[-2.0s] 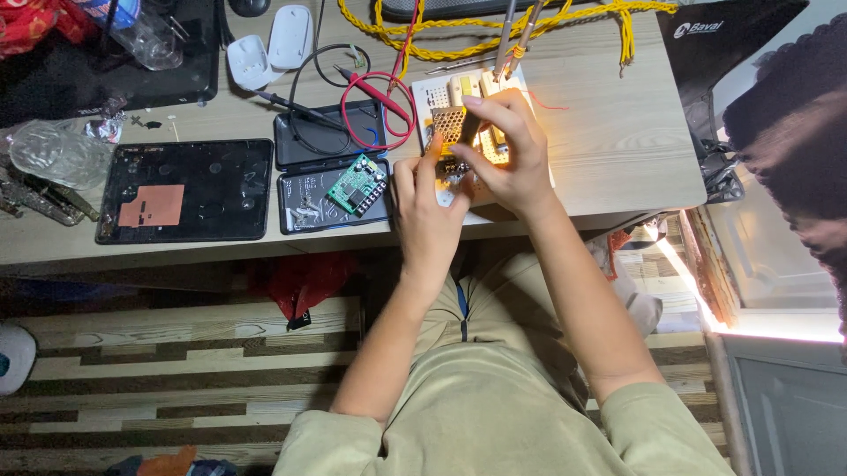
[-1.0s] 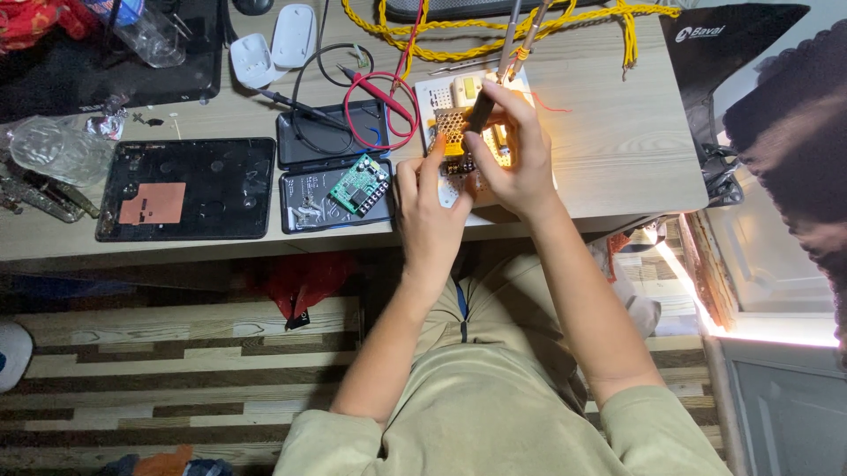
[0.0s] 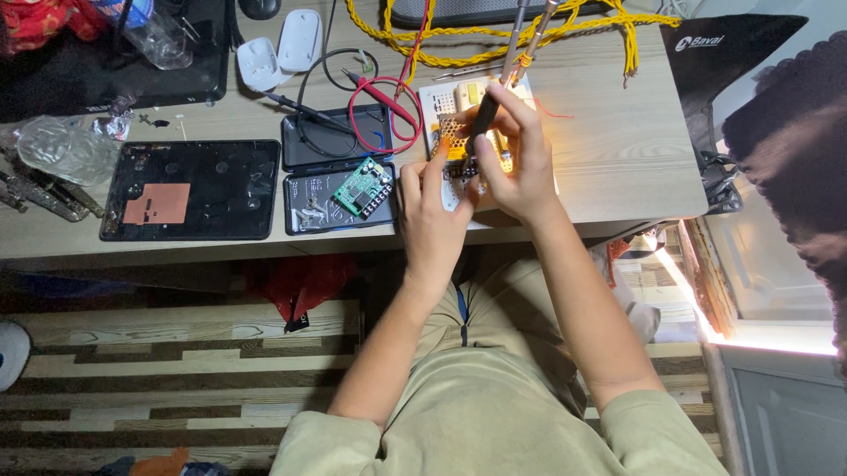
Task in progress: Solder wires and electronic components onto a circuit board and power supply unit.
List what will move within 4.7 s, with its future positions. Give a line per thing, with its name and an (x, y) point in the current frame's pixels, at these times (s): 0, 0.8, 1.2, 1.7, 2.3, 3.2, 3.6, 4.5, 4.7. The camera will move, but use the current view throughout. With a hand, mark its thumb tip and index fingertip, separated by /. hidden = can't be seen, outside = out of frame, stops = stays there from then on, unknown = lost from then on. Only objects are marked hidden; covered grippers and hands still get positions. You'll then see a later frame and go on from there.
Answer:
black-handled screwdriver: (483, 119) (495, 124) (502, 136) (503, 141) (509, 146) (501, 150) (502, 149) (501, 151) (508, 147)
perforated metal power supply unit: (457, 143) (450, 132) (448, 115) (449, 118) (452, 125) (452, 123) (449, 112) stops
left hand: (472, 184)/(443, 146) (479, 185)/(441, 146) (480, 181)/(442, 151) (482, 186)/(444, 156) (477, 193)/(444, 159) (470, 199)/(447, 159) (465, 194)/(462, 190) (455, 202)/(460, 193) (461, 194)/(462, 191)
right hand: (481, 140)/(493, 90) (484, 139)/(509, 88) (494, 156)/(523, 107) (496, 162)/(525, 109) (493, 164)/(530, 120) (486, 168)/(516, 124) (485, 169)/(516, 123) (485, 173)/(513, 127) (491, 166)/(523, 122)

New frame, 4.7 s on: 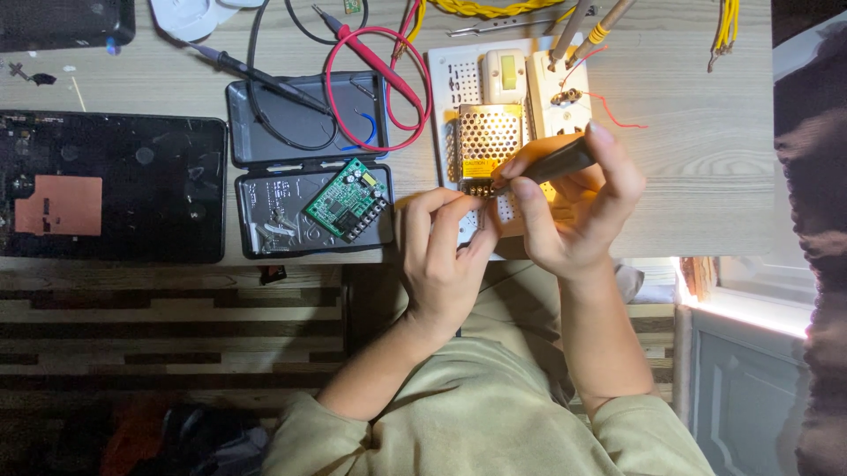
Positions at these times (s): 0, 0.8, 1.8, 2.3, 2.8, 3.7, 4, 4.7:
black-handled screwdriver: (556, 164) (585, 145) hidden hidden hidden (511, 142) (517, 136) (511, 133)
perforated metal power supply unit: (490, 147) (490, 147) (490, 147) (490, 147) (490, 147) (519, 105) (511, 105) (509, 94)
left hand: (472, 202)/(475, 202) (481, 191)/(472, 191) (504, 188)/(503, 192) (170, 131)/(169, 131) (174, 136)/(174, 117) (483, 162)/(478, 158) (485, 224)/(473, 188) (462, 185)/(452, 163)
right hand: (524, 181)/(592, 137) (547, 154)/(633, 108) unknown

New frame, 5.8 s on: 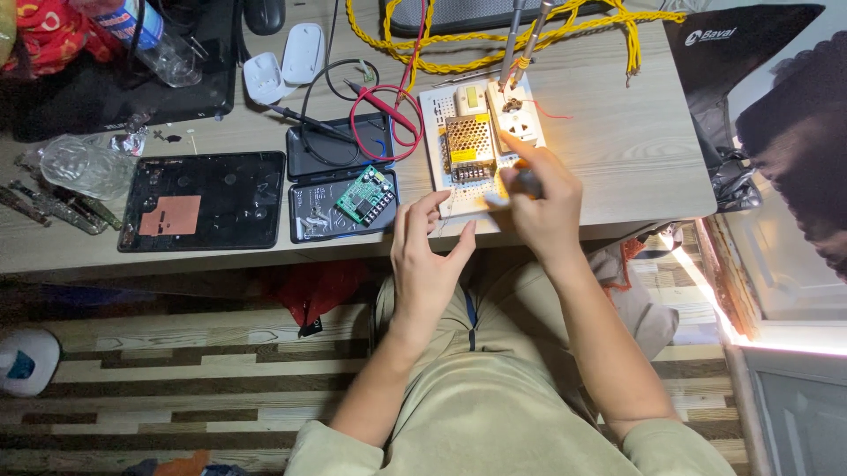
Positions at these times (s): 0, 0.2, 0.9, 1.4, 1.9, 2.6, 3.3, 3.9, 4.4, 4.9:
black-handled screwdriver: (521, 185) (593, 147) (499, 135) (466, 152) (472, 135) (472, 142) (474, 130) stops
left hand: (467, 225)/(443, 196) (482, 203)/(459, 159) (473, 187)/(452, 137) (476, 189)/(451, 143) (475, 187)/(456, 156) (473, 192)/(456, 159) (472, 191)/(453, 151) (475, 191)/(453, 150) (474, 189)/(454, 156) (469, 200)/(454, 148)
right hand: (501, 166)/(504, 133) (597, 145)/(582, 112) (479, 148)/(521, 103) (453, 162)/(460, 129) (459, 148)/(472, 102) (453, 166)/(475, 115) (464, 150)/(480, 99) (469, 152)/(492, 102) (481, 154)/(498, 102) (470, 155)/(492, 101)

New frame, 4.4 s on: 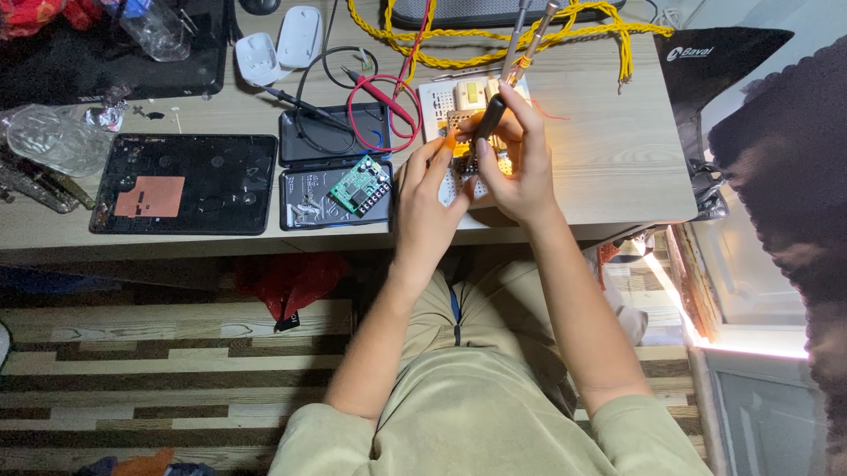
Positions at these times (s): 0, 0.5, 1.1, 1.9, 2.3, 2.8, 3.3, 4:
right hand: (482, 143)/(503, 90) (470, 144)/(496, 89) (472, 141)/(505, 82) (464, 150)/(498, 86) (463, 149)/(500, 88) (477, 140)/(506, 82) (475, 140)/(521, 77) (475, 147)/(499, 97)

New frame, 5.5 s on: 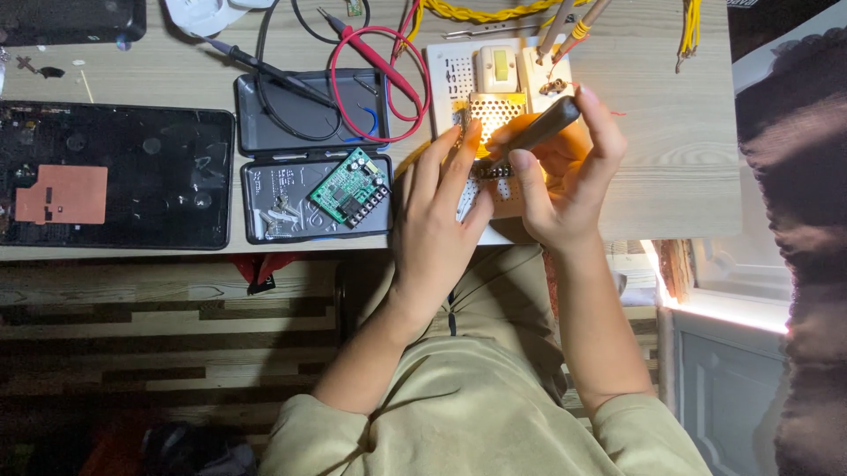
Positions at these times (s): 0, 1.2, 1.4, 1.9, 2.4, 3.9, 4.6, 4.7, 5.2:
black-handled screwdriver: (540, 130) (536, 149) (540, 143) (540, 135) (540, 132) (592, 60) (587, 72) (574, 89) (542, 113)
left hand: (479, 183)/(475, 128) (495, 184)/(478, 141) (495, 183)/(476, 142) (476, 187)/(475, 129) (479, 184)/(477, 128) (199, 183)/(189, 177) (297, 201)/(296, 197) (419, 200)/(405, 179) (474, 174)/(470, 141)
right hand: (519, 150)/(578, 100) (507, 162)/(568, 108) (518, 163)/(579, 106) (517, 156)/(578, 103) (517, 152)/(579, 97) (565, 69)/(647, 17) (553, 87)/(643, 39) (535, 101)/(625, 60) (513, 130)/(576, 83)

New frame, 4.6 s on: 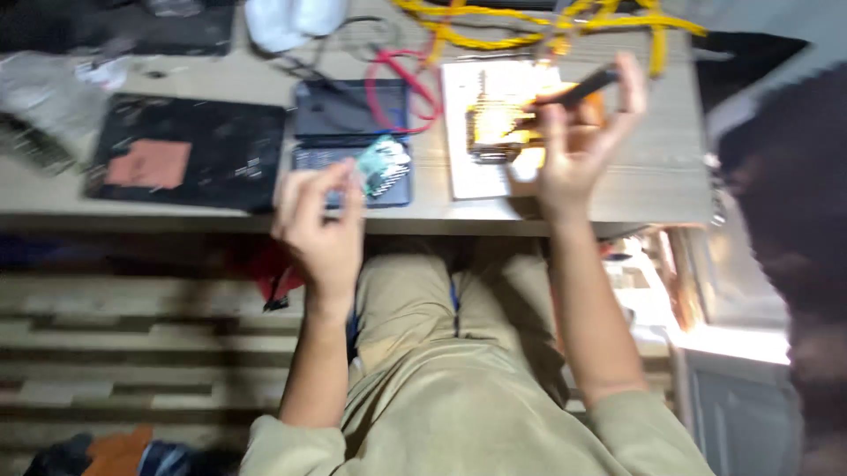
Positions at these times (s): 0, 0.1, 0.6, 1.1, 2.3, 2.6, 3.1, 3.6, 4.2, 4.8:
black-handled screwdriver: (580, 90) (569, 100) (544, 117) (518, 124) (509, 126) (529, 117) (532, 112) (524, 121) (523, 122) (532, 117)
left hand: (349, 171)/(350, 166) (444, 183)/(435, 160) (489, 175)/(487, 143) (484, 181)/(480, 151) (476, 174)/(462, 133) (483, 179)/(471, 135) (475, 173)/(473, 135) (470, 170)/(474, 141) stops
right hand: (553, 103)/(620, 65) (539, 111)/(606, 76) (521, 133)/(570, 93) (502, 139)/(533, 92) (478, 148)/(523, 100) (506, 136)/(546, 92) (519, 132)/(557, 81) (503, 139)/(543, 97) (498, 145)/(543, 95) (506, 136)/(551, 89)

